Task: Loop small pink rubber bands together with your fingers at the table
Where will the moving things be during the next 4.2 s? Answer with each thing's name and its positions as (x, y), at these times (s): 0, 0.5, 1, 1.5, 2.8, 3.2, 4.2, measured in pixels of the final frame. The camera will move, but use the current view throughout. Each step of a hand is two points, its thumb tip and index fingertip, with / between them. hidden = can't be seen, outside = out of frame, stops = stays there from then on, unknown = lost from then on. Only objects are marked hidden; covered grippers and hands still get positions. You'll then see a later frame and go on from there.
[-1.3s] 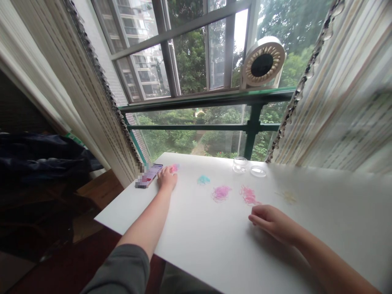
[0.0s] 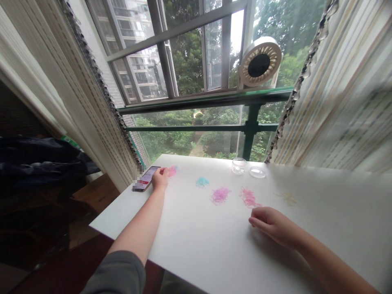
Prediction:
small pink rubber band: (165, 171) (178, 170) (237, 190) (246, 201) (244, 204) (245, 206) (247, 205)
left hand: (166, 170)/(166, 170) (178, 170)/(178, 170) (234, 191)/(235, 189) (245, 202)/(243, 200) (243, 205)/(242, 207) (245, 207)/(244, 209) (246, 207)/(245, 206)
right hand: (249, 220)/(260, 229) (249, 218)/(258, 228) (244, 219)/(245, 222) (247, 206)/(247, 203) (246, 208)/(247, 211) (247, 208)/(249, 211) (250, 209)/(250, 207)

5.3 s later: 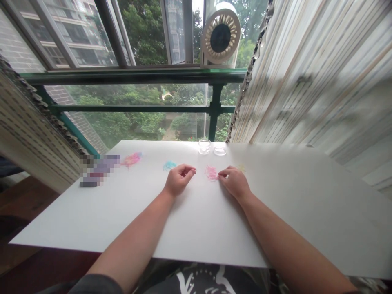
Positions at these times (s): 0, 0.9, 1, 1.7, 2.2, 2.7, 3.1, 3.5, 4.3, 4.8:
left hand: (195, 171)/(195, 171) (163, 170)/(162, 170) (150, 173)/(146, 171) (138, 176)/(132, 171) (133, 174)/(131, 168) (131, 173)/(134, 171) (129, 172)/(133, 167) (131, 171)/(133, 167) stops
right hand: (221, 176)/(218, 176) (208, 189)/(207, 193) (206, 192)/(206, 196) (205, 193)/(206, 197) (206, 193)/(206, 197) (206, 194)/(207, 198) (206, 194)/(207, 198) (206, 193)/(207, 198) (207, 193)/(207, 197) (206, 191)/(205, 195)

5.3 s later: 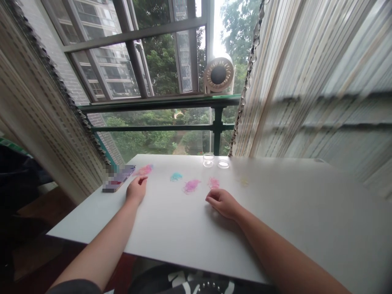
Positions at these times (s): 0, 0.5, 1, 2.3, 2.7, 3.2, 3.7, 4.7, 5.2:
small yellow rubber band: (147, 178) (160, 173) (204, 187) (206, 191) (205, 191) (205, 192) (228, 175) hidden hidden
left hand: (145, 181)/(147, 178) (160, 176)/(159, 173) (204, 190)/(204, 187) (204, 191)/(204, 188) (202, 192)/(205, 187) (200, 192)/(203, 186) (199, 188)/(201, 185) (155, 169)/(157, 168) (140, 186)/(139, 184)
right hand: (208, 199)/(208, 203) (206, 203)/(205, 205) (206, 197)/(205, 191) (208, 193)/(209, 194) (207, 193)/(209, 194) (207, 193)/(207, 195) (230, 179)/(228, 180) (220, 190)/(218, 192) (208, 207)/(211, 213)

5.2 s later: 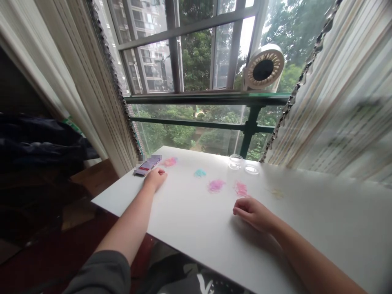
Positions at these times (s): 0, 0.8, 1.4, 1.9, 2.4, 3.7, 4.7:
small pink rubber band: hidden hidden hidden (169, 170) (173, 171) (237, 197) (236, 198)
left hand: (165, 175)/(163, 173) (168, 172)/(168, 174) (167, 172)/(168, 173) (167, 171)/(168, 172) (173, 171)/(173, 173) (235, 199)/(234, 200) (235, 200)/(234, 201)
right hand: (234, 211)/(237, 217) (233, 212)/(237, 218) (233, 212)/(235, 217) (234, 212)/(236, 217) (234, 212)/(235, 217) (236, 199)/(239, 202) (237, 199)/(240, 200)

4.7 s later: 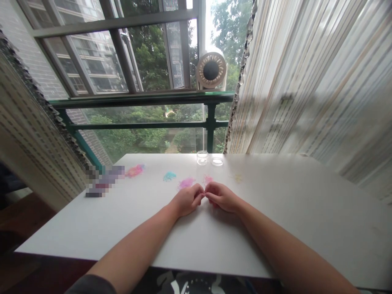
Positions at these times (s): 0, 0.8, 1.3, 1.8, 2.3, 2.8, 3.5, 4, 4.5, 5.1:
small pink rubber band: (204, 194) (206, 195) (206, 195) (206, 195) (205, 196) (208, 189) (216, 184) hidden hidden hidden
left hand: (203, 196)/(203, 197) (203, 196)/(203, 196) (203, 195)/(202, 197) (203, 196)/(202, 198) (203, 196)/(202, 197) (200, 190)/(201, 191) (188, 179)/(189, 180) (168, 170)/(170, 171) unknown
right hand: (204, 195)/(207, 195) (205, 196)/(209, 195) (206, 197)/(209, 195) (207, 198)/(209, 196) (206, 198)/(209, 196) (209, 190)/(211, 190) (219, 184)/(217, 185) (224, 178)/(220, 179) (220, 181)/(221, 185) (219, 181)/(220, 185)

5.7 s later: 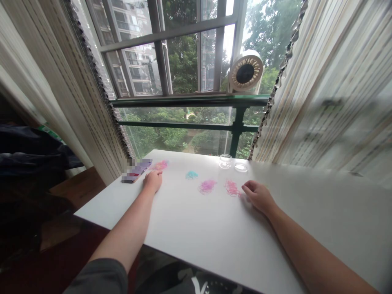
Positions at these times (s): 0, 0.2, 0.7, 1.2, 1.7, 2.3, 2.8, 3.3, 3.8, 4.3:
small pale rubber band: hidden hidden hidden hidden hidden (163, 170) (199, 176) (224, 195) stops
left hand: (160, 176)/(162, 173) (160, 176)/(163, 173) (164, 173)/(166, 171) (156, 173)/(158, 170) (161, 174)/(162, 174) (163, 172)/(163, 174) (199, 176)/(198, 181) (224, 196)/(222, 200) stops
right hand: (243, 187)/(244, 191) (243, 187)/(244, 191) (242, 187)/(244, 192) (242, 187)/(244, 192) (241, 187)/(243, 192) (241, 187)/(243, 192) (234, 192)/(234, 191) (226, 202)/(225, 200) (229, 202)/(228, 200) (229, 201)/(228, 201)

